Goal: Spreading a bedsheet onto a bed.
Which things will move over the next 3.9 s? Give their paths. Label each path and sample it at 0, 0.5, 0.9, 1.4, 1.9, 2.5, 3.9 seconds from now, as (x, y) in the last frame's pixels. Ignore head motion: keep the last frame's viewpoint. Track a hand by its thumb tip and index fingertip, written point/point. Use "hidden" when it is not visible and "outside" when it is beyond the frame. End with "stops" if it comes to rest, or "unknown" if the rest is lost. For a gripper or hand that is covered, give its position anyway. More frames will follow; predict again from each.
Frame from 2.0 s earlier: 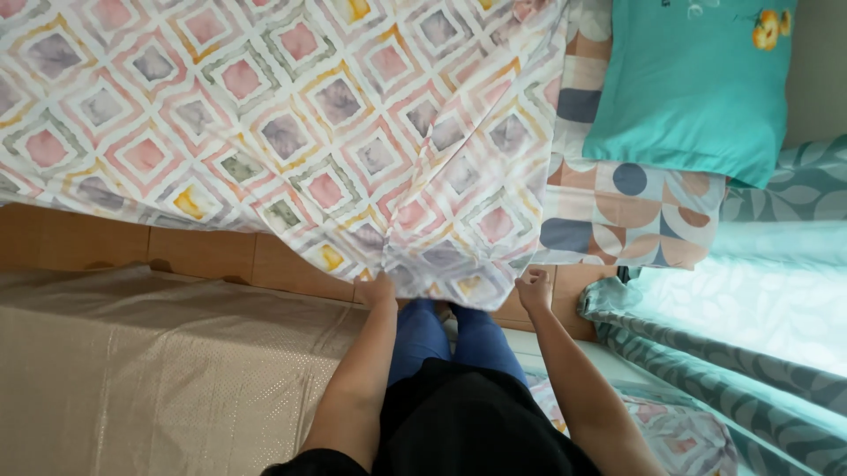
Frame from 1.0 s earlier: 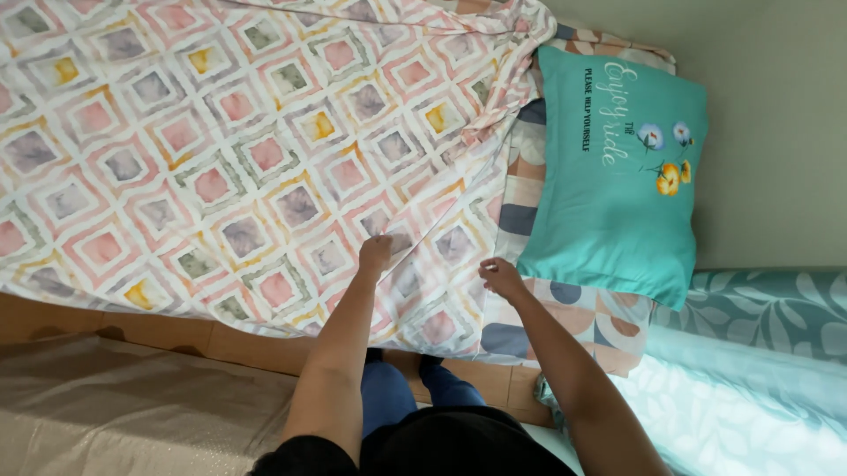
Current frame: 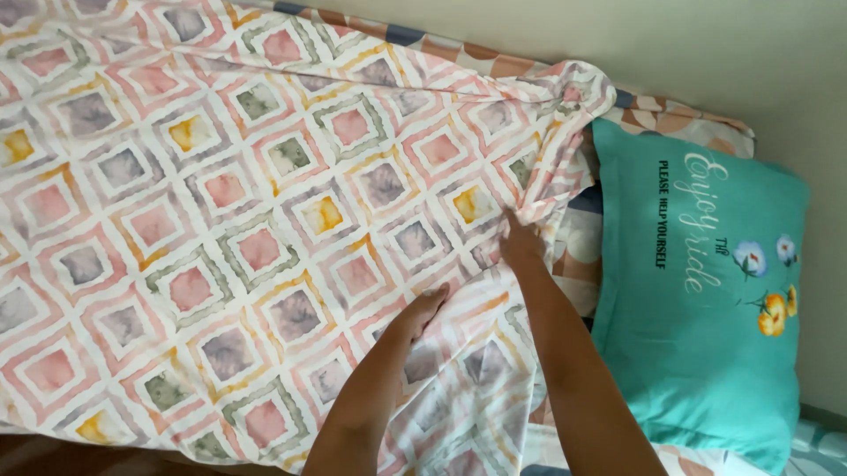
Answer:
white bedsheet with pastel diamond pattern: (205, 231) (205, 232) (212, 228) (212, 235) (232, 232) (244, 233) (248, 224)
left hand: (446, 283)/(452, 296) (414, 238)/(415, 218) (390, 228)/(388, 220) (411, 191)/(404, 189) (431, 185)/(426, 169) (457, 190)/(453, 169) (451, 194)/(444, 177)
right hand: (501, 225)/(509, 203) (504, 140)/(510, 138) (468, 123)/(466, 101) (454, 212)/(456, 193) (528, 181)/(508, 184) (456, 87)/(459, 67) (568, 106)/(566, 106)

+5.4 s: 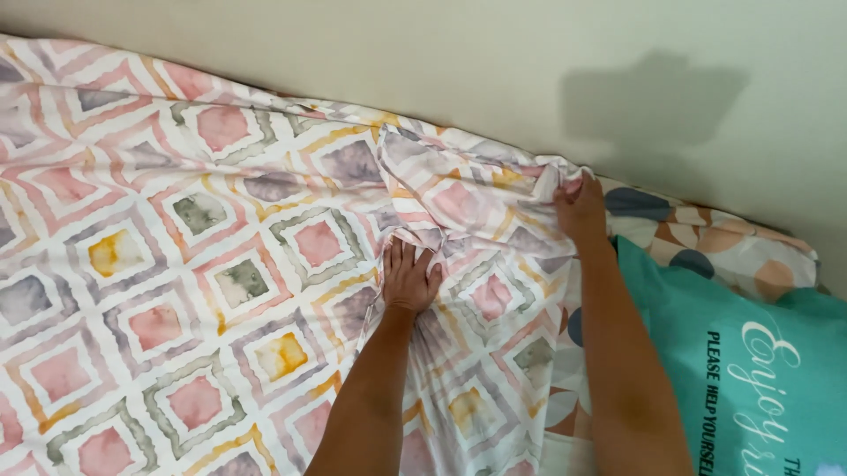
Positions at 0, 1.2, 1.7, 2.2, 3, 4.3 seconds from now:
white bedsheet with pastel diamond pattern: (179, 324) (156, 324) (156, 320) (158, 319) (161, 314) (67, 389)
left hand: (438, 266)/(430, 248) (435, 268)/(434, 242) (433, 266)/(432, 241) (431, 266)/(430, 240) (429, 264)/(428, 238) (367, 460)/(362, 431)
right hand: (558, 185)/(573, 177) (515, 99)/(512, 102) (434, 161)/(446, 131) (465, 148)/(467, 131) (530, 181)/(532, 162) (465, 471)/(487, 443)

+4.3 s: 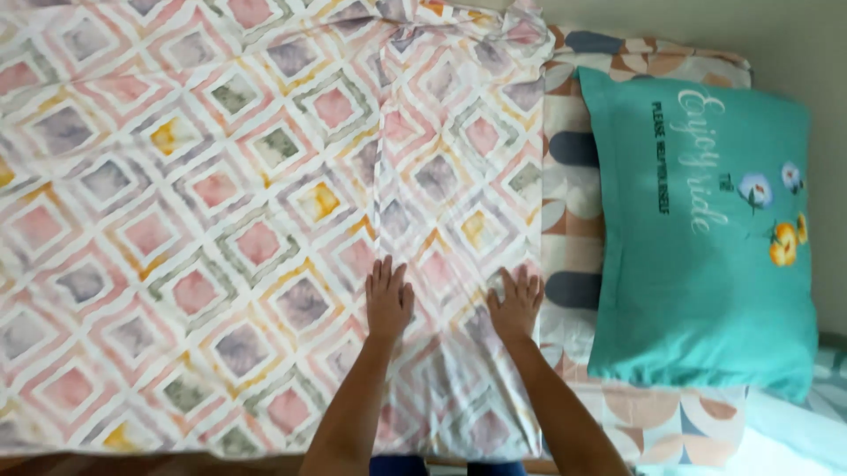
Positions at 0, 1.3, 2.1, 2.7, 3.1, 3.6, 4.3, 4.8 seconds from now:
white bedsheet with pastel diamond pattern: (185, 231) (270, 238) (163, 310) (40, 249) (43, 241) (105, 217) (133, 201) (139, 217)
left hand: (409, 285)/(402, 264) (453, 407)/(430, 387) (476, 366)/(463, 347) (267, 326)/(265, 323) (227, 342)/(232, 336) (271, 329)/(278, 327) (263, 364)/(268, 366) (296, 343)/(301, 343)
right hand: (488, 290)/(503, 266) (573, 425)/(580, 426) outside (279, 467)/(286, 449) (260, 475)/(267, 459) (259, 473)/(271, 458) (281, 453)/(291, 440) (335, 432)/(342, 422)

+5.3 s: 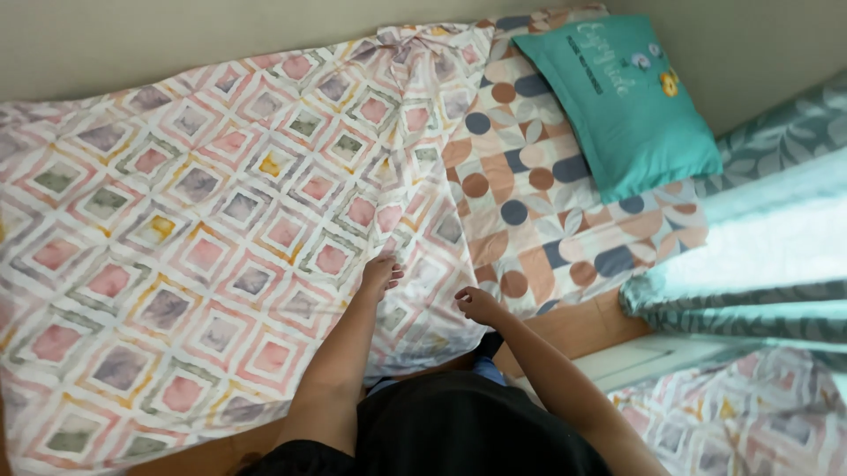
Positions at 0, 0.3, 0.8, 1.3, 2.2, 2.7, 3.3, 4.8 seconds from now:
white bedsheet with pastel diamond pattern: (245, 222) (274, 238) (265, 236) (275, 246) (296, 235) (304, 227) (303, 210) (301, 210)
left hand: (395, 257)/(397, 258) (436, 269)/(438, 269) (452, 266)/(447, 264) (445, 225)/(442, 224) (422, 192)/(428, 188) (379, 174)/(373, 169) (410, 162)/(398, 150) (413, 170)/(401, 158)
right hand: (457, 303)/(457, 299) (494, 289)/(490, 285) (504, 266)/(501, 272) (488, 204)/(479, 214) (467, 68)/(454, 67) (390, 47)/(402, 57) (392, 70)/(398, 70) (337, 20)/(337, 24)

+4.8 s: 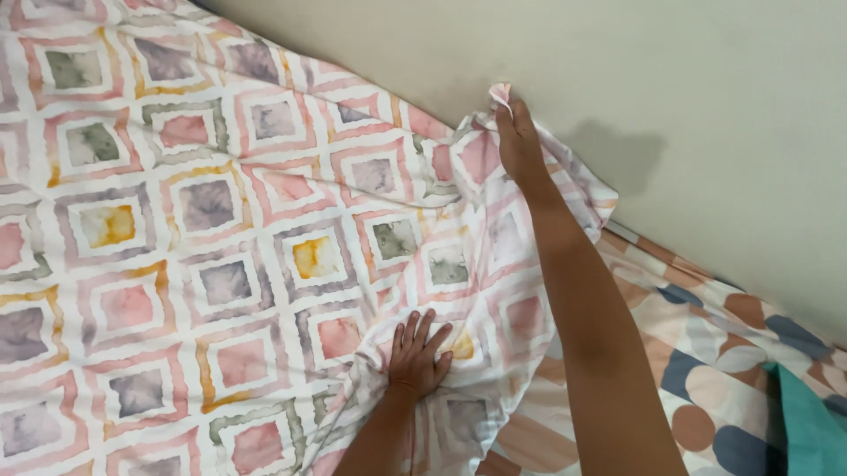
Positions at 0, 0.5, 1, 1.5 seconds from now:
white bedsheet with pastel diamond pattern: (251, 317) (245, 328) (231, 331) (237, 327)
left hand: (449, 353)/(447, 326) (446, 354)/(447, 327) (441, 356)/(440, 327) (411, 369)/(414, 351)
right hand: (503, 109)/(501, 112) (482, 165)/(489, 165) (467, 267)/(472, 245) (445, 402)/(472, 370)

